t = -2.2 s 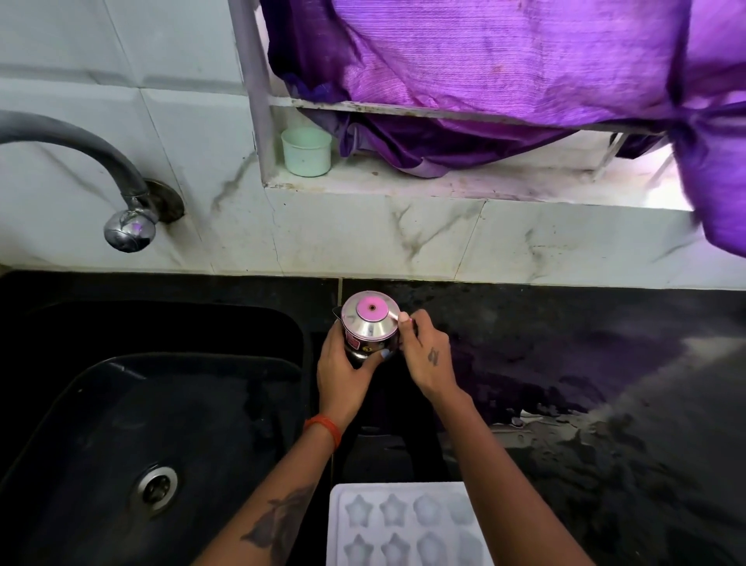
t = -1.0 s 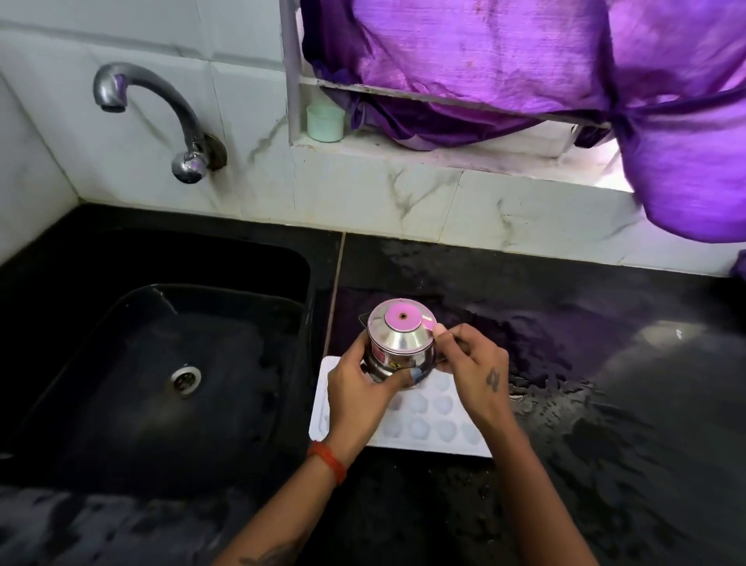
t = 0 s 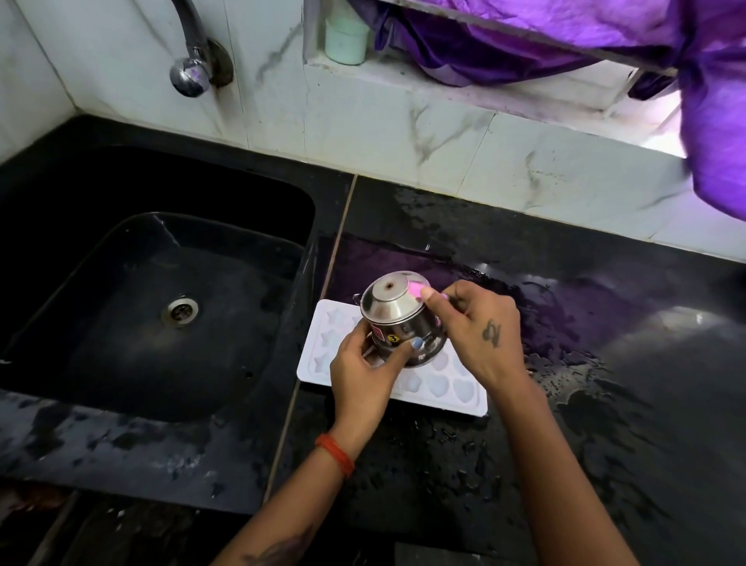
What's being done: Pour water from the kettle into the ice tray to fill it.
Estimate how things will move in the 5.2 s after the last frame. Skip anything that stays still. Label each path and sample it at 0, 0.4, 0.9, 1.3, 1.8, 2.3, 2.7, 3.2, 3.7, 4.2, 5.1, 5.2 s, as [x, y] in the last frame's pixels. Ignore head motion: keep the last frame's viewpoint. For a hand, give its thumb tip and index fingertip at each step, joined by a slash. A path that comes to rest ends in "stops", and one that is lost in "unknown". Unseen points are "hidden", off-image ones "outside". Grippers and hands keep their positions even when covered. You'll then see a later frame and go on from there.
small steel kettle with lid: [401, 316] [398, 314] [403, 311] [422, 319] [429, 325] [431, 323] [449, 333] [455, 338] [466, 337] [484, 346] [506, 349] [509, 351]
left hand: [422, 341]/[393, 319] [417, 335]/[396, 320] [426, 334]/[390, 308] [437, 344]/[411, 324] [441, 350]/[420, 335] [447, 347]/[419, 322] [463, 358]/[438, 341] [467, 361]/[445, 346] [481, 364]/[453, 342] [497, 373]/[480, 358] [520, 378]/[495, 361] [523, 379]/[500, 364]
right hand: [424, 282]/[435, 312] [408, 274]/[432, 304] [433, 281]/[438, 311] [447, 286]/[457, 317] [442, 287]/[459, 316] [463, 297]/[468, 326] [471, 300]/[481, 329] [471, 301]/[487, 332] [498, 310]/[502, 340] [503, 309]/[515, 338] [535, 320]/[541, 348] [536, 319]/[545, 349]

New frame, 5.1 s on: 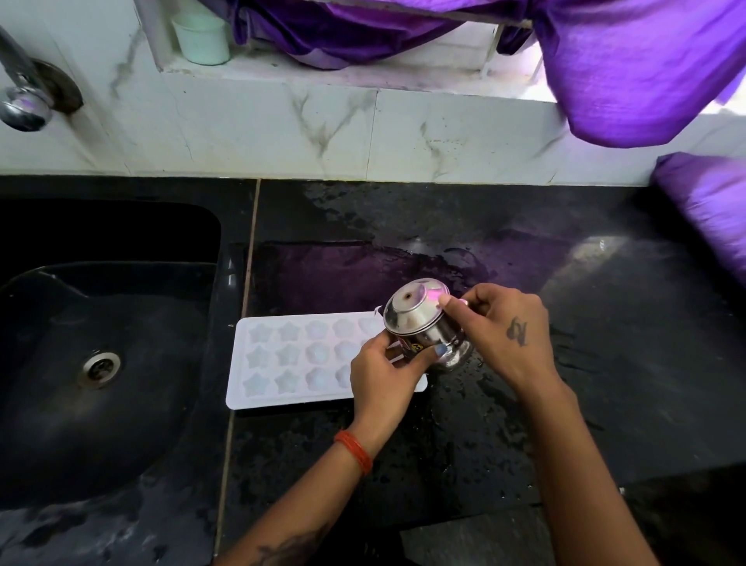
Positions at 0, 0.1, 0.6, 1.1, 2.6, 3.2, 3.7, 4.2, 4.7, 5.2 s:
small steel kettle with lid: [424, 322] [427, 323] [430, 323] [444, 320] [446, 325] [339, 343] [308, 351] [310, 344] [335, 346] [340, 345]
left hand: [443, 346]/[420, 335] [446, 346]/[425, 337] [449, 346]/[430, 339] [462, 343]/[431, 324] [464, 348]/[432, 332] [363, 361]/[339, 349] [329, 366]/[315, 362] [338, 362]/[313, 353] [357, 365]/[332, 357] [362, 366]/[335, 353]
right hand: [440, 289]/[453, 313] [440, 288]/[457, 314] [441, 286]/[459, 311] [471, 291]/[478, 319] [470, 294]/[480, 321] [349, 307]/[368, 330] [297, 311]/[328, 329] [314, 307]/[340, 333] [332, 309]/[361, 330] [339, 308]/[366, 331]

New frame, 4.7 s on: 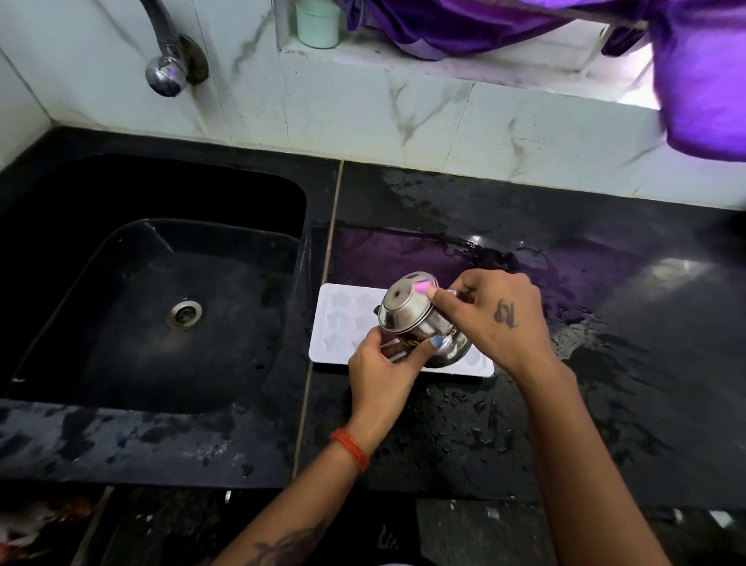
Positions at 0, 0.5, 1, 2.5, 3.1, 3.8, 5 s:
small steel kettle with lid: [421, 316] [425, 317] [445, 323] [484, 329] [488, 328] [515, 337] [546, 340]
left hand: [438, 338]/[411, 328] [443, 339]/[414, 325] [462, 347]/[432, 328] [501, 354]/[468, 338] [506, 353]/[472, 332] [530, 361]/[500, 345] [560, 367]/[531, 351]
right hand: [428, 280]/[450, 305] [435, 280]/[454, 306] [465, 289]/[477, 317] [498, 295]/[517, 323] [512, 298]/[524, 327] [529, 302]/[547, 329] [564, 304]/[580, 332]

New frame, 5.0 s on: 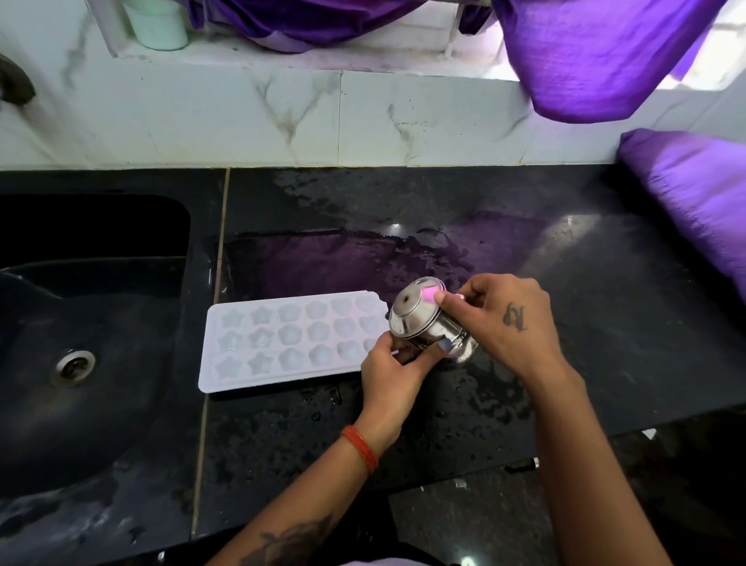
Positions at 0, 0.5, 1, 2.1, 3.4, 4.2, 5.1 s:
small steel kettle with lid: [431, 320] [432, 319] [426, 317] [273, 352] [311, 345] [335, 339] [351, 338]
left hand: [449, 343]/[426, 332] [450, 342]/[427, 332] [446, 340]/[417, 323] [302, 365]/[286, 360] [344, 362]/[326, 355] [361, 354]/[337, 347] [377, 355]/[353, 348]
right hand: [434, 283]/[456, 306] [435, 284]/[457, 305] [444, 284]/[457, 308] [258, 316]/[287, 329] [297, 309]/[330, 323] [333, 303]/[359, 323] [353, 303]/[376, 324]

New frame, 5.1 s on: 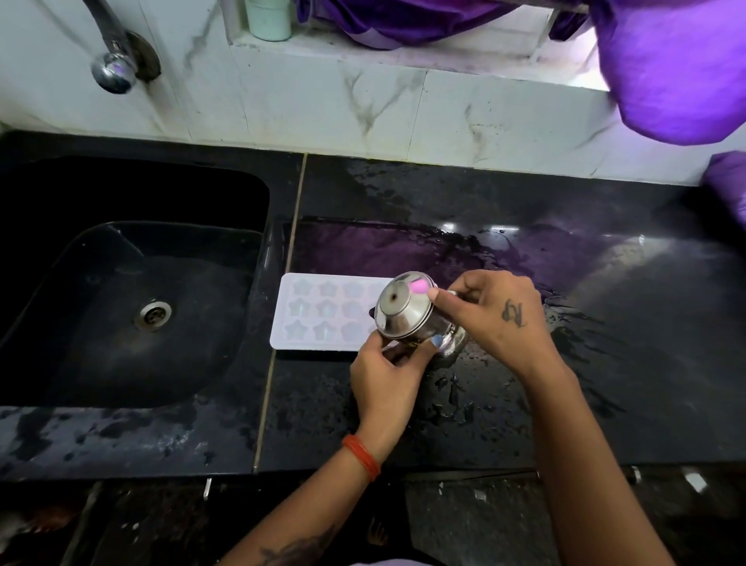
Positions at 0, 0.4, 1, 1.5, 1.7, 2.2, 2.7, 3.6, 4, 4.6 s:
small steel kettle with lid: [417, 316] [438, 321] [444, 325] [463, 322] [471, 325] [476, 324] [486, 320] [500, 326] [504, 327] [445, 305]
left hand: [439, 337]/[415, 328] [459, 344]/[436, 335] [463, 350]/[444, 340] [482, 346]/[457, 332] [493, 351]/[467, 336] [495, 352]/[474, 339] [505, 347]/[479, 331] [519, 355]/[499, 340] [522, 355]/[494, 336] [463, 327]/[427, 290]
right hand: [427, 282]/[444, 306] [446, 287]/[462, 309] [447, 290]/[466, 313] [481, 290]/[493, 317] [485, 294]/[501, 318] [483, 291]/[499, 311] [507, 292]/[517, 315] [514, 295]/[529, 317] [528, 301]/[534, 321] [475, 280]/[480, 304]

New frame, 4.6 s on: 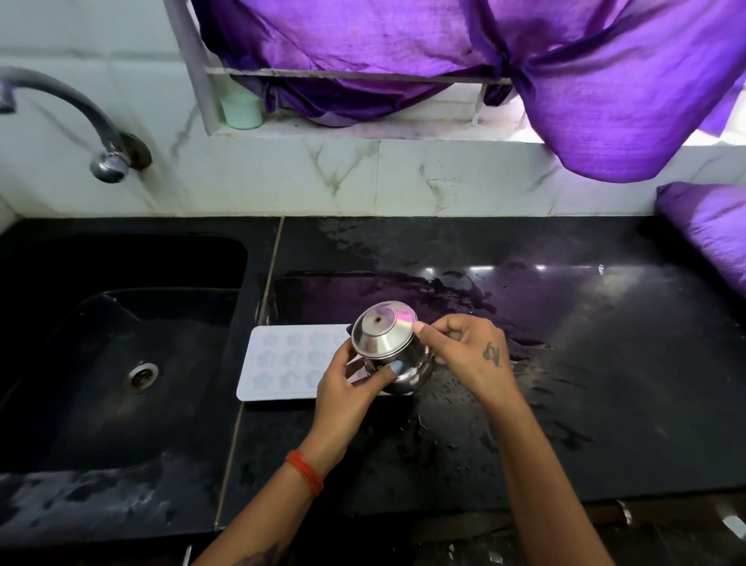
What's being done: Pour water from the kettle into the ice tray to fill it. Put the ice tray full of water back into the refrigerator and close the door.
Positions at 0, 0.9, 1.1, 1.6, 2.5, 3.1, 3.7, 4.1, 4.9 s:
small steel kettle with lid: [390, 345] [304, 256] [303, 238] [308, 233] stops
white ice tray: [328, 362] [328, 362] [328, 362] [328, 362] [328, 362] [331, 360] [322, 355] [268, 342] outside
left hand: [406, 365]/[377, 333] [304, 263]/[278, 245] [304, 242]/[279, 230] [312, 237]/[285, 226] [290, 304]/[251, 264] [255, 372]/[244, 359] [237, 375]/[242, 364] [176, 379]/[180, 367] outside
right hand: [413, 321]/[421, 342] [320, 235]/[321, 244] [318, 218]/[320, 226] [327, 218]/[326, 222] [344, 271]/[363, 246] [394, 358]/[413, 340] [387, 362]/[393, 347] [339, 337]/[341, 318] [129, 462]/[109, 437]

